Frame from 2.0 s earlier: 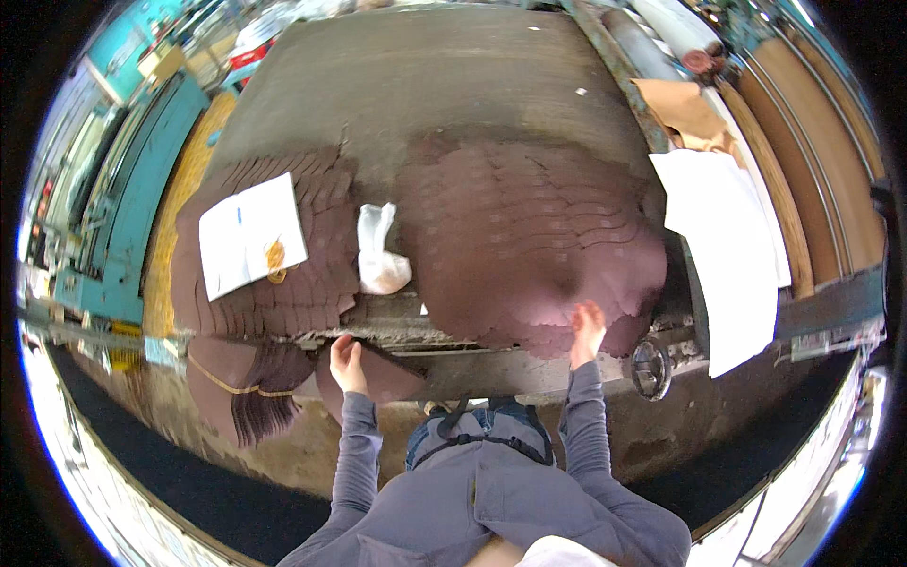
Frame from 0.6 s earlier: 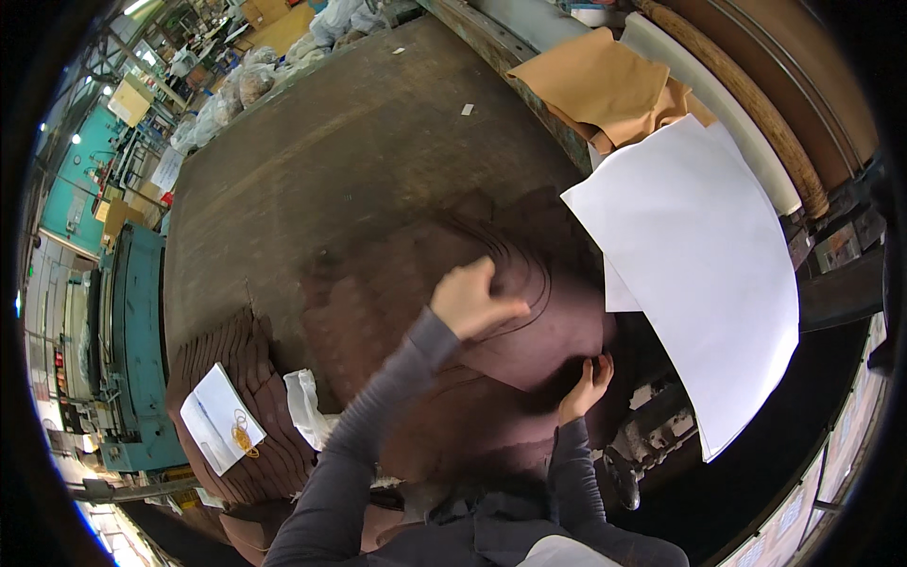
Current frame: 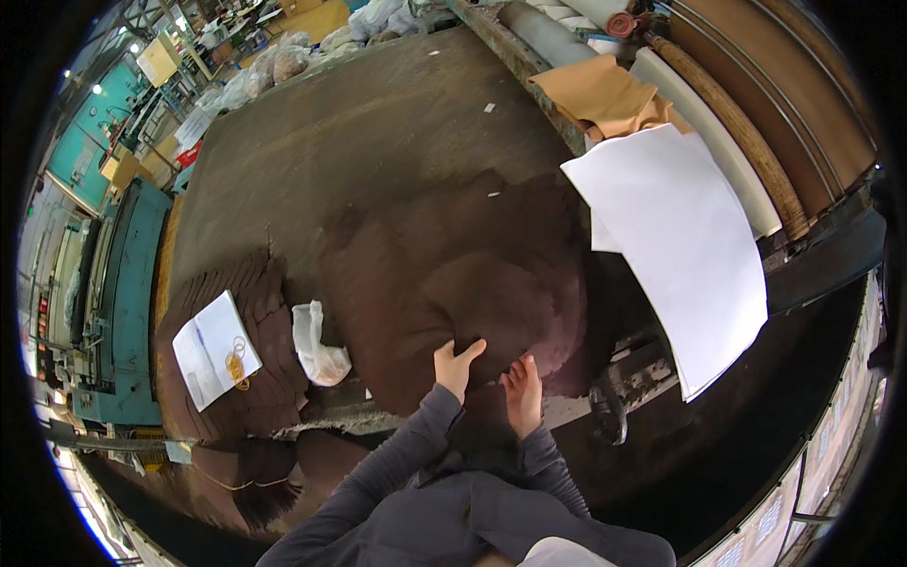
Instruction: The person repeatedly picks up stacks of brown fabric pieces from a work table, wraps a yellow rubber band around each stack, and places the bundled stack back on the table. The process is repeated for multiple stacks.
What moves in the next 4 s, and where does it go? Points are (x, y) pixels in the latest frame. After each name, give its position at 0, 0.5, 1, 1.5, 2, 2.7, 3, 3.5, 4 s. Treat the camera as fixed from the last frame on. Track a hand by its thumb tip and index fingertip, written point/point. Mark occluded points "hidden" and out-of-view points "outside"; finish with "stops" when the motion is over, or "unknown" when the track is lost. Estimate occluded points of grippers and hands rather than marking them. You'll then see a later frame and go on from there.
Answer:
stack of brown fabric pieces: (489, 309) (439, 347) (386, 400) (324, 444) (317, 509) (332, 465) stops
left hand: (483, 343)/(483, 343) (406, 370)/(417, 351) (321, 421)/(288, 343) (284, 490)/(292, 467) (321, 522)/(296, 489) (380, 490)/(334, 471) (368, 483)/(325, 465) (368, 475)/(323, 453) (420, 312)/(412, 304)
right hand: (532, 358)/(532, 351) (465, 384)/(485, 340) (533, 353)/(505, 315) (395, 411)/(372, 404) (371, 476)/(359, 440) (399, 472)/(353, 451) (384, 468)/(340, 445) (411, 422)/(405, 398) (500, 313)/(522, 306)

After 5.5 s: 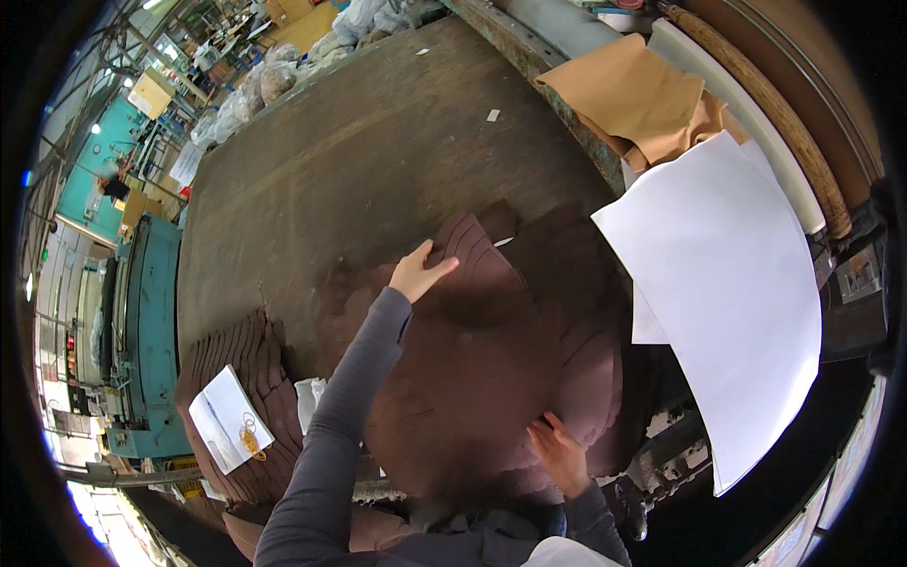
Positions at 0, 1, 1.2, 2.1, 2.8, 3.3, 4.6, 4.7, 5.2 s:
stack of brown fabric pieces: (475, 347) (456, 388) (381, 410) (326, 554) (359, 549) (331, 527) stops
stack of brown fabric pieces: hidden hidden hidden hidden hidden (399, 415) (435, 377) (428, 382) (418, 431)
left hand: (454, 262)/(437, 249) (426, 391)/(410, 361) (341, 482)/(310, 445) outside (367, 561)/(344, 541) (370, 526)/(347, 521) (411, 265)/(397, 262) (408, 276)/(393, 268) (425, 444)/(421, 427)
right hand: (558, 432)/(547, 416) (502, 411)/(527, 379) (491, 449)/(484, 403) (406, 512)/(383, 500) (391, 539)/(385, 521) (404, 501)/(401, 489) (510, 447)/(493, 443) (501, 443)/(483, 436) (489, 405)/(464, 397)

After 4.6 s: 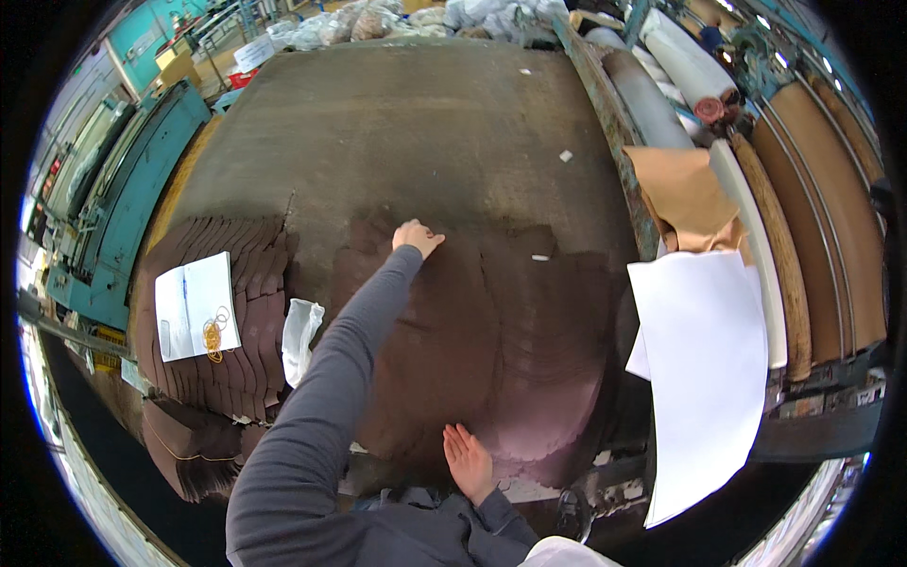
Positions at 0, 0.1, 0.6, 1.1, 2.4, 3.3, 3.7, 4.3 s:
stack of brown fabric pieces: (432, 347) (426, 348) (413, 387) (352, 508) (278, 476) stops
stack of brown fabric pieces: hidden hidden (382, 357) (382, 357) (382, 357) (379, 354) (380, 358) (359, 359)
left hand: (446, 242)/(430, 234) (442, 250)/(428, 237) (425, 399)/(429, 381) (296, 531)/(285, 504) (316, 427)/(317, 413) (388, 262)/(375, 251) (383, 280)/(366, 261) (332, 330)/(349, 299)
right hand: (474, 435)/(459, 427) (469, 428)/(453, 417) (473, 389)/(453, 375) (485, 444)/(451, 440) (437, 446)/(450, 435) (418, 455)/(423, 444) (409, 442)/(421, 428) (390, 387)/(404, 380)

